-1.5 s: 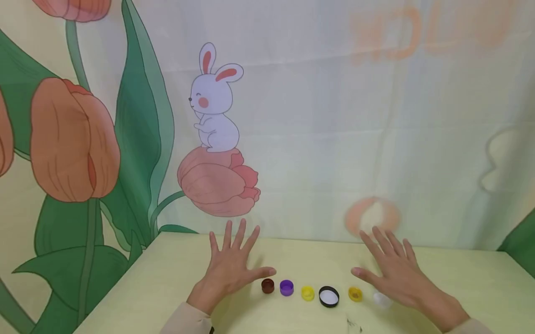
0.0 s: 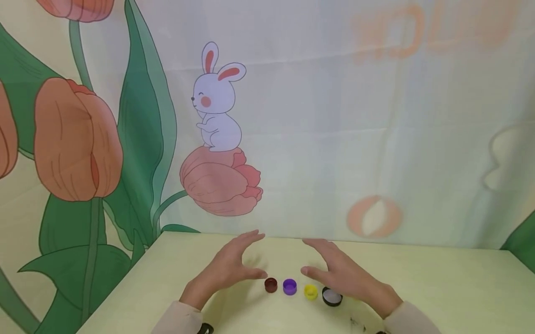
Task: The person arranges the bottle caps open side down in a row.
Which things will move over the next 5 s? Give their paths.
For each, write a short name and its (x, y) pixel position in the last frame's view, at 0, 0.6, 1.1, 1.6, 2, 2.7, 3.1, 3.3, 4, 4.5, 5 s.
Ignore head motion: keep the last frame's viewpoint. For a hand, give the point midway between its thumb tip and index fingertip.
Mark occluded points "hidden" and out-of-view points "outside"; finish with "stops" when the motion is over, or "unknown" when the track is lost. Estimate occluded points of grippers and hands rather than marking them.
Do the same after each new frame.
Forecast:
left hand: (266, 247) (269, 257) (269, 263) (268, 268) (268, 269) (268, 275) stops
right hand: (300, 247) (287, 255) (280, 261) (274, 270) (272, 272) (272, 275) stops

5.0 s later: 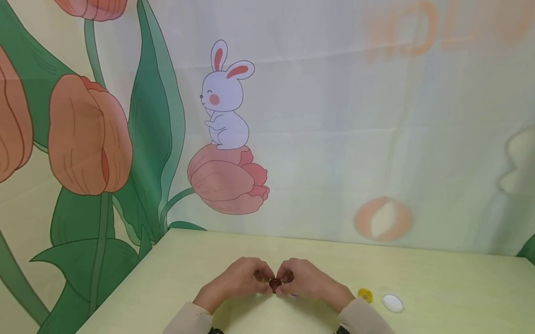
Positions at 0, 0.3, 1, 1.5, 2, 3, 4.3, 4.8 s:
brown bottle cap: (275, 284) (275, 283) (271, 277) (272, 269) (271, 266) (272, 264) (267, 278) (265, 291)
left hand: (273, 277) (274, 277) (271, 272) (270, 264) (270, 262) (271, 258) (268, 273) (265, 286)
right hand: (277, 277) (276, 277) (272, 272) (271, 264) (272, 261) (276, 258) (269, 272) (269, 284)

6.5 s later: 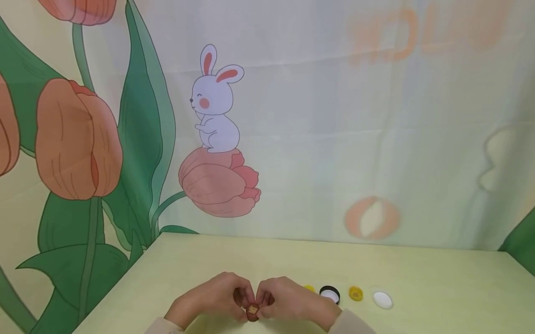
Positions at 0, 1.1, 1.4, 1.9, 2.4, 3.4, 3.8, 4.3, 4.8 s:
purple bottle cap: (287, 290) (287, 290) (287, 290) (287, 290) (287, 290) (288, 288) (287, 286) (283, 277) (281, 270)
left hand: (251, 301) (250, 291) (255, 280) (267, 273) (279, 269) (281, 276) (282, 277) (281, 271) (280, 265)
right hand: (260, 300) (259, 298) (265, 288) (277, 273) (285, 267) (288, 279) (287, 279) (284, 270) (283, 262)

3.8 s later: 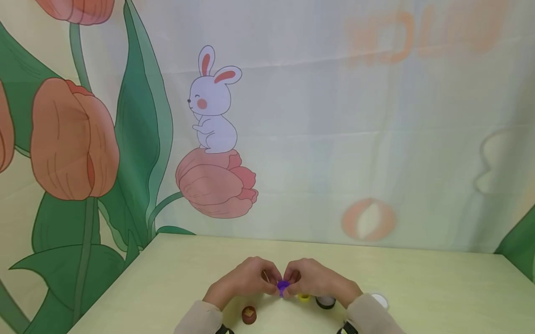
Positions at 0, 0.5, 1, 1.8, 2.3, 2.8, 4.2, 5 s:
purple bottle cap: (283, 288) (280, 278) (277, 271) (278, 268) (277, 269) (277, 268) (276, 302) (277, 311)
left hand: (278, 279) (278, 272) (277, 266) (276, 264) (277, 263) (277, 265) (273, 296) (271, 303)
right hand: (283, 280) (280, 271) (280, 264) (282, 263) (282, 262) (281, 264) (277, 296) (279, 304)

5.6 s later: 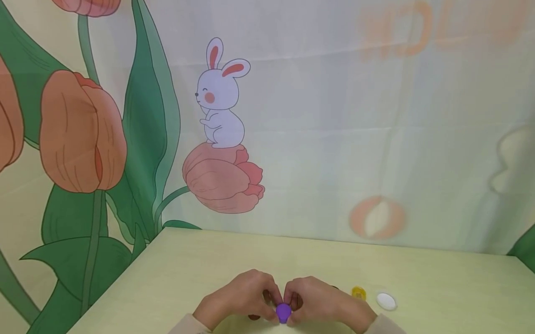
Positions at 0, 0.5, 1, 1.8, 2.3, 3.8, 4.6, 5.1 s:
bright yellow bottle cap: (310, 290) (310, 290) (310, 290) (310, 290) (310, 290) (310, 291) (306, 279) (307, 269)
left hand: (278, 303) (279, 304) (280, 301) (289, 280) (300, 273) (302, 282) (302, 272) (302, 267)
right hand: (286, 304) (286, 304) (286, 305) (295, 283) (305, 269) (310, 283) (306, 272) (307, 267)

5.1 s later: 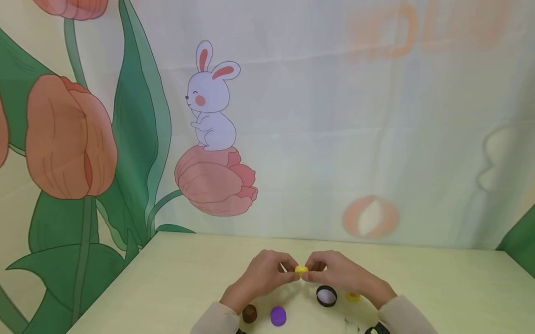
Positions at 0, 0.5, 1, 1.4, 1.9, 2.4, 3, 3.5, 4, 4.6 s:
bright yellow bottle cap: (301, 270) (301, 270) (300, 271) (301, 268) (300, 271) (305, 283) (308, 304) (307, 312) (306, 315) (307, 317)
left hand: (297, 267) (297, 265) (298, 263) (297, 263) (296, 267) (301, 280) (302, 295) (300, 302) stops
right hand: (301, 267) (302, 265) (302, 264) (299, 262) (300, 267) (304, 278) (307, 296) (307, 304) (307, 307) (307, 308)

